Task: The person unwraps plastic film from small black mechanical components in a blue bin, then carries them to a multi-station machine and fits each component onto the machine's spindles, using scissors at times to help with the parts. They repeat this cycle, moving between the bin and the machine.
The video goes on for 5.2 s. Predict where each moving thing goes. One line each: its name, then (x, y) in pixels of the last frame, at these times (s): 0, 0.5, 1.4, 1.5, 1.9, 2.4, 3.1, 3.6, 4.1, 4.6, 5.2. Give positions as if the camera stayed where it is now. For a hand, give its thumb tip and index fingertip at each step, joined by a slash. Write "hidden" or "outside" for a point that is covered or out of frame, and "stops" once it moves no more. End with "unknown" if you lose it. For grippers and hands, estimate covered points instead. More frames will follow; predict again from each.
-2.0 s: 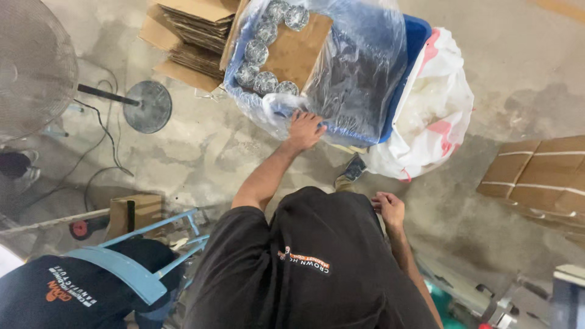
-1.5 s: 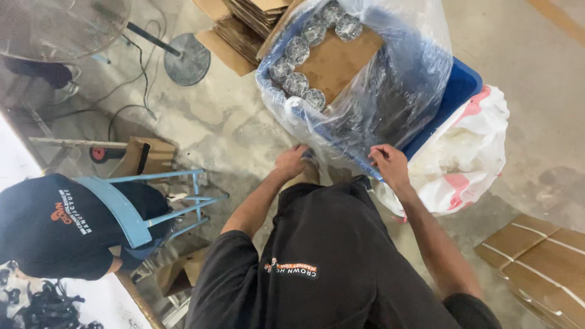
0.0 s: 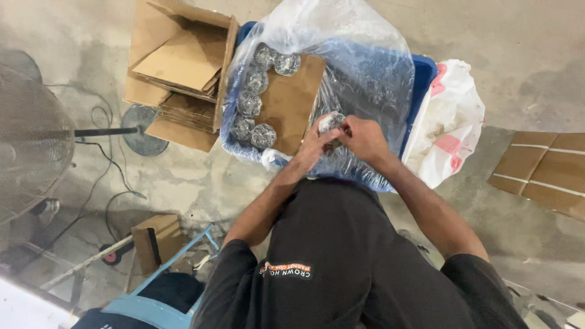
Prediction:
black round component: (332, 125) (361, 130) (364, 151) (364, 150) (360, 154) hidden hidden hidden hidden hidden hidden
black round component: (263, 136) (263, 136) (263, 136) (263, 136) (263, 136) (263, 136) (296, 134) (346, 117) (355, 118) hidden hidden
bunch of clear plastic wrappers: hidden hidden hidden hidden hidden (348, 156) (329, 162) (361, 157) (367, 156) (381, 143) (371, 155)
left hand: (332, 129)/(336, 116) (360, 137)/(361, 109) (358, 131)/(364, 136) (361, 131)/(363, 136) (359, 149)/(353, 148) (266, 135)/(262, 138) (286, 140)/(283, 141) (330, 122)/(329, 126) (337, 115)/(337, 120) (368, 137)/(362, 135) (285, 119)/(283, 121)
right hand: (343, 130)/(347, 126) (382, 139)/(381, 134) (374, 152)/(369, 150) (375, 152)/(370, 152) (372, 153)/(371, 155) (349, 143)/(350, 142) (313, 142)/(306, 141) (354, 125)/(350, 124) (371, 129)/(370, 127) (382, 145)/(382, 135) (367, 130)/(372, 130)

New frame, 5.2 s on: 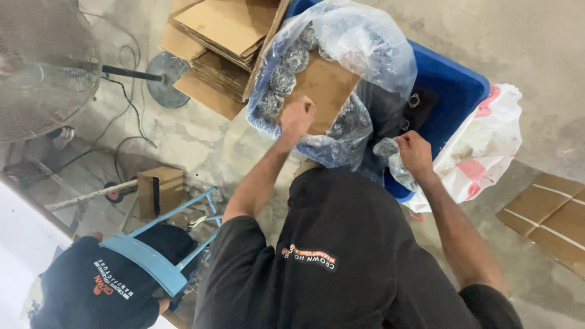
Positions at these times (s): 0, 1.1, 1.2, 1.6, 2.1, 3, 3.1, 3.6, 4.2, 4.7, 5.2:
black round component: (271, 104) (271, 104) (271, 104) (271, 104) (271, 104) (271, 104) (271, 104) (271, 104) (271, 104) (277, 100) (357, 115)
black round component: (283, 82) (283, 82) (283, 82) (286, 79) (289, 79) (382, 118) (382, 120) (378, 119) (376, 154) hidden hidden
bunch of clear plastic wrappers: (395, 163) (413, 162) (411, 163) (393, 167) (377, 165) (398, 182) (401, 184) (415, 195) (404, 181) (395, 164) (382, 161)
left hand: (317, 104)/(315, 105) (396, 140)/(393, 146) (367, 133)/(362, 133) (297, 89)/(286, 62) (287, 73)/(286, 64) (368, 107)/(368, 103) (369, 108)/(373, 103) (365, 97)/(376, 98) (361, 140)/(360, 135) (290, 103)/(273, 85) (344, 110)/(358, 107)
right hand: (399, 136)/(403, 138) (421, 136)/(421, 131) (415, 138)/(418, 128) (385, 138)/(391, 121) (363, 132)/(361, 123) (387, 123)/(391, 118) (388, 124)/(393, 122) (394, 154)/(392, 146) (397, 143)/(397, 144) (390, 136)/(389, 137) (362, 126)/(363, 115)

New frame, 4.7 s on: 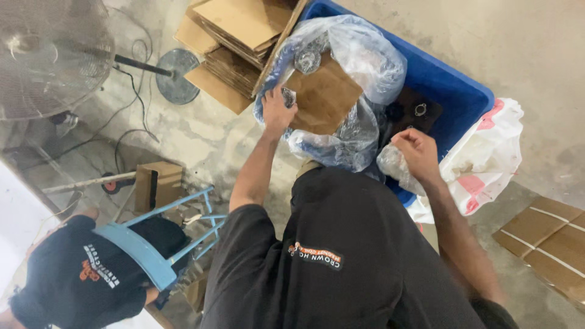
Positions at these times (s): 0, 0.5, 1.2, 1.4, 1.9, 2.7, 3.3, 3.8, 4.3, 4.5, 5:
black round component: (286, 98) (364, 115) (389, 126) (401, 150) hidden hidden hidden hidden hidden hidden hidden
black round component: (307, 60) (307, 60) (307, 60) (307, 60) (307, 60) (330, 73) (384, 132) hidden hidden hidden hidden
black round component: (319, 42) (319, 42) (319, 42) (319, 42) (319, 42) (319, 42) (319, 42) (319, 42) (319, 42) (321, 46) (325, 55)
bunch of clear plastic wrappers: (398, 167) (386, 162) (398, 166) (403, 176) (400, 163) (382, 160) (403, 169) (402, 158) (419, 156) (404, 166) (397, 177)
left hand: (298, 102)/(284, 83) (352, 111)/(365, 110) (379, 108)/(389, 111) (391, 131)/(395, 132) (365, 123)/(365, 121) (326, 75)/(323, 72) (374, 119)/(374, 123) (389, 143)/(388, 145) (331, 42)/(327, 40) (332, 35)/(328, 38) (334, 64)/(330, 31)
right hand: (395, 140)/(393, 140) (368, 126)/(370, 116) (412, 139)/(406, 133) (422, 149)/(417, 150) (417, 147)/(415, 149) (381, 131)/(382, 120) (415, 145)/(412, 147) (407, 153)/(410, 149) (419, 138)/(424, 141) (405, 147)/(412, 149) (397, 154)/(403, 157)

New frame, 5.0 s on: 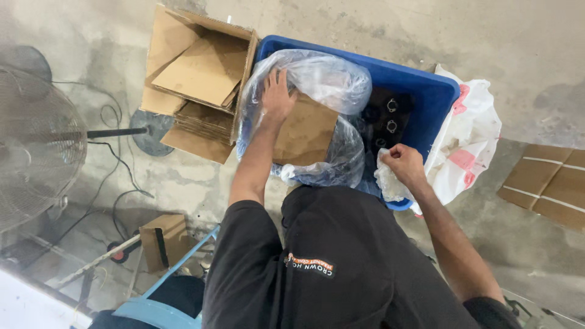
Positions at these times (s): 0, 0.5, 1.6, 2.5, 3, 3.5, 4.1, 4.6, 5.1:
black round component: (287, 86) (276, 91) (368, 136) hidden hidden hidden hidden hidden hidden
black round component: hidden hidden hidden hidden (342, 129) (360, 132) (363, 133) (365, 163) (388, 157)
bunch of clear plastic wrappers: (389, 178) (385, 181) (403, 181) (409, 183) (378, 167) (404, 166) (400, 189) (399, 186) (416, 187)
left hand: (298, 90)/(285, 62) (280, 88)/(270, 79) (372, 146)/(375, 123) (325, 83)/(307, 61) (327, 120)/(344, 122) (363, 141)/(354, 135) (355, 107)/(362, 114) (372, 143)/(371, 146) (372, 143)/(376, 145)
right hand: (383, 156)/(390, 157) (374, 159)/(382, 149) (404, 154)/(402, 150) (396, 154)/(397, 157) (359, 148)/(357, 134) (364, 141)/(375, 138) (390, 162)/(389, 162) (387, 154)/(382, 157) (416, 148)/(409, 151)

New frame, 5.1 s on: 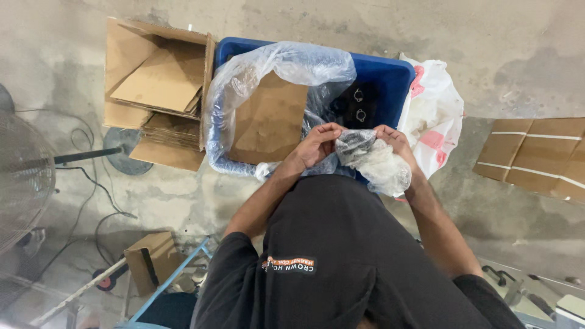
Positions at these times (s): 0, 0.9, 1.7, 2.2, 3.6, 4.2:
large clear plastic bag: (279, 105) (279, 105) (288, 113) (282, 110) (331, 119) (378, 133)
bunch of clear plastic wrappers: (384, 168) (373, 145) hidden hidden hidden hidden
stained brown cardboard sheet: (267, 119) (264, 118) (147, 113) (159, 90) (163, 82) (163, 82)
left hand: (338, 131)/(342, 133) (302, 132)/(289, 98) (105, 154)/(69, 127) (112, 81)/(111, 75) (351, 176)/(352, 147) (341, 98)/(348, 81)
right hand: (379, 131)/(373, 134) (365, 127)/(378, 132) (300, 158)/(293, 141) (299, 156)/(297, 135) (352, 98)/(341, 105) (367, 115)/(364, 117)

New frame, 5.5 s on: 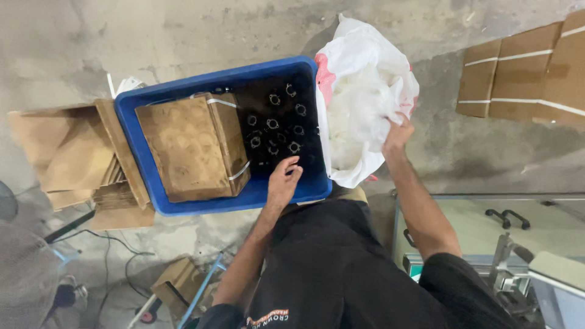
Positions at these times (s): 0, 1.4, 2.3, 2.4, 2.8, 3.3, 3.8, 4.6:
black slotted round component: hidden hidden hidden hidden hidden (250, 186) (224, 191) (336, 223)
black slotted round component: hidden hidden hidden hidden hidden hidden (298, 134) (344, 248)
left hand: (302, 169)/(298, 158) (300, 133)/(294, 118) (266, 115)/(260, 106) (264, 114)/(251, 93) (269, 133)/(260, 116) (243, 176)/(263, 167) (212, 182)/(237, 172) (350, 217)/(363, 223)
right hand: (384, 111)/(385, 107) (326, 111)/(322, 103) (282, 98)/(284, 93) (287, 89)/(291, 83) (280, 88)/(292, 65) (291, 127)/(294, 123) (291, 140)/(291, 125) (352, 250)/(348, 244)

